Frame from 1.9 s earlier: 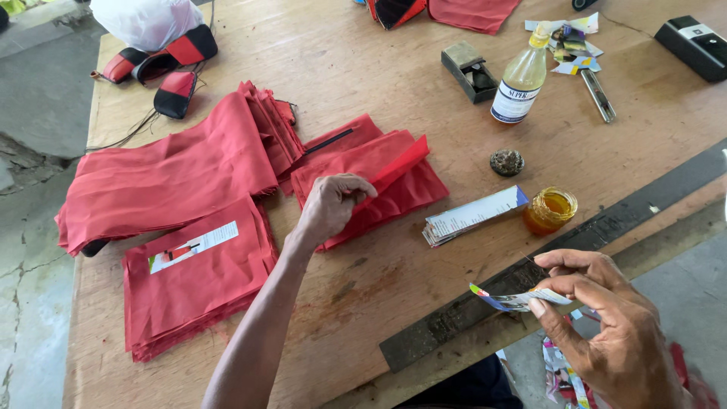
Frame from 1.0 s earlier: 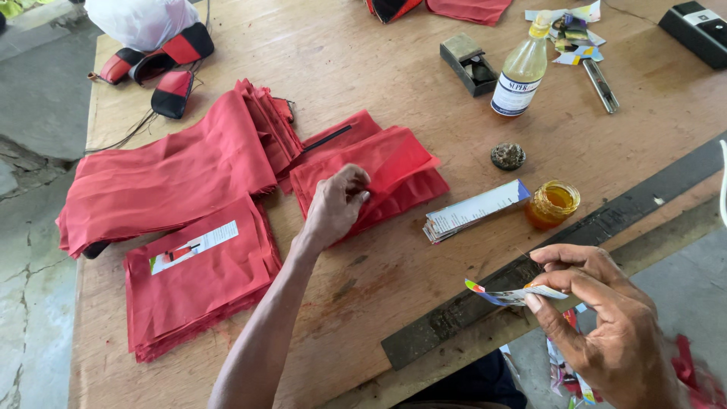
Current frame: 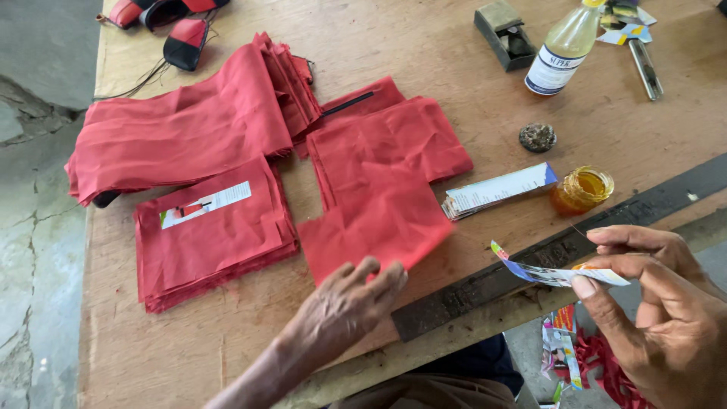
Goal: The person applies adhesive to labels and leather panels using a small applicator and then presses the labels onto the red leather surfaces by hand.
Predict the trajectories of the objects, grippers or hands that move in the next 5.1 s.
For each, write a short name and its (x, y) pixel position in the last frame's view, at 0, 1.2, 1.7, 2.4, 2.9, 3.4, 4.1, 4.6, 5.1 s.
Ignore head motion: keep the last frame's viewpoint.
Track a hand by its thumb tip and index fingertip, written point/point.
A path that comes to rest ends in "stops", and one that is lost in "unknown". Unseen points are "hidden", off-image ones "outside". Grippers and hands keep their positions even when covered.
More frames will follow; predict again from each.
red leather panel: (375, 225) (372, 279) (388, 283) stops
printed paper label strip: (554, 276) (494, 280) (540, 353) (570, 275) (502, 284) (408, 288) (376, 254) stops
left hand: (372, 300)/(401, 268) (395, 370)/(380, 338) (388, 310)/(400, 283) (372, 396)/(380, 399) (413, 307)/(419, 272) (348, 305)/(338, 307) (332, 264)/(322, 273) (334, 267)/(324, 272) (333, 270)/(318, 263)
right hand: (584, 280)/(589, 267) (520, 280)/(520, 259) (603, 335)/(593, 313) (656, 259)/(645, 242) (570, 266)/(552, 245) (456, 276)/(452, 269) (411, 243)/(417, 235) (409, 242)/(416, 235) (409, 241)/(417, 226)

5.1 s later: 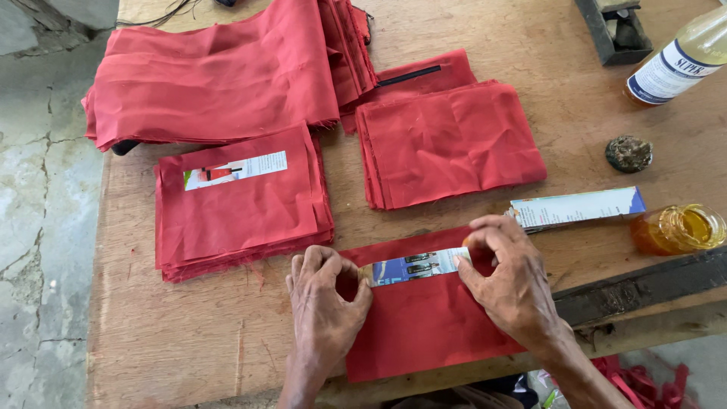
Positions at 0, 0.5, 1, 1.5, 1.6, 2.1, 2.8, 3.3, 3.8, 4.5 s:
left hand: (367, 282)/(352, 273) (348, 269)/(325, 247) (197, 267)/(135, 268) (347, 277)/(315, 258) (349, 277)/(313, 255) (349, 280)/(314, 258) (350, 274)/(311, 253) (372, 275)/(315, 243) (374, 278)/(318, 246) (452, 300)/(440, 251)
right hand: (458, 261)/(471, 245) (554, 231)/(597, 186) (615, 235)/(684, 201) (467, 254)/(506, 201) (466, 254)/(506, 202) (468, 256)/(504, 204) (511, 248)/(543, 215) (491, 283)/(527, 229) (392, 311)/(410, 252) (468, 301)/(490, 244)

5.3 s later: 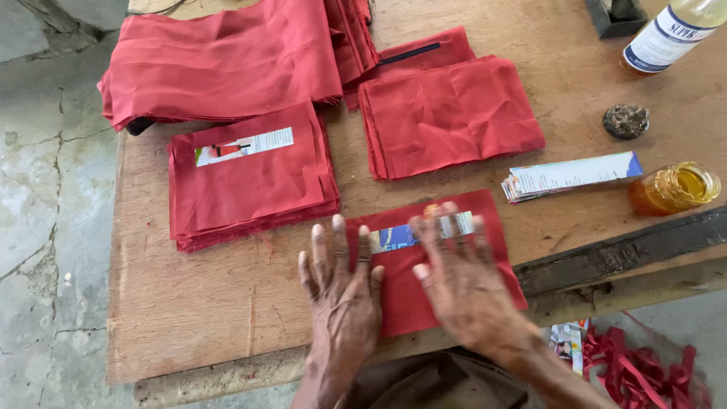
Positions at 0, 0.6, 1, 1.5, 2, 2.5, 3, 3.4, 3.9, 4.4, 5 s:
red leather panel: (425, 264) (425, 264) (425, 264) (425, 264) (437, 272) (413, 290) (392, 257) (411, 222) (459, 229) (521, 198) (438, 256)
printed paper label strip: (418, 232) (418, 232) (418, 232) (418, 232) (429, 235) (414, 250) (402, 236) (404, 208) (449, 195) (497, 181) hidden
left hand: (377, 269)/(358, 227) (410, 267)/(375, 219) (379, 283)/(352, 238) (351, 248)/(333, 218) (368, 251)/(360, 233) (386, 259)/(324, 186) (340, 245)/(289, 172) (325, 244)/(278, 189) (444, 222)/(412, 118) (390, 220)/(384, 175) (410, 245)/(435, 225)
right hand: (416, 269)/(420, 215) (505, 242)/(538, 183) (387, 279)/(384, 221) (521, 254)/(565, 195) (458, 272)/(452, 188) (394, 279)/(351, 157) (416, 250)/(418, 120) (481, 191)/(512, 82) (475, 215)/(492, 104) (609, 152)/(695, 36) (445, 237)/(419, 123)

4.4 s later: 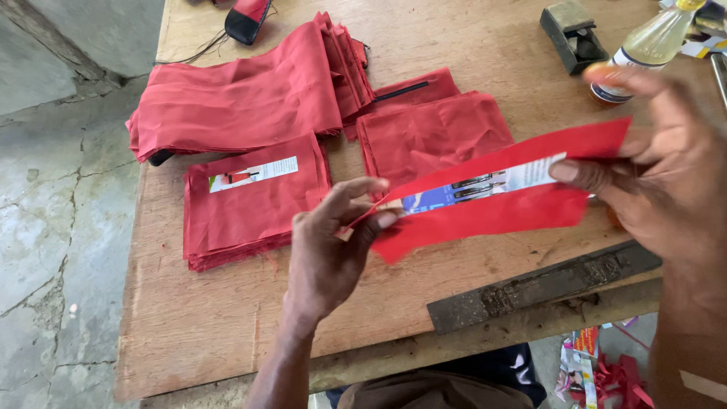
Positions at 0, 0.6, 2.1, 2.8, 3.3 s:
red leather panel: (494, 201) (425, 247) (262, 193) stops
printed paper label strip: (474, 187) hidden (262, 173) (255, 169) (255, 169)
left hand: (384, 219)/(379, 181) (400, 233)/(419, 212) (220, 197)/(175, 154) (191, 120)/(138, 93) (238, 79)/(187, 55)
right hand: (560, 161)/(614, 72) (432, 234)/(406, 138) (328, 154)/(338, 102) (325, 189)/(306, 147) (335, 201)/(313, 160)

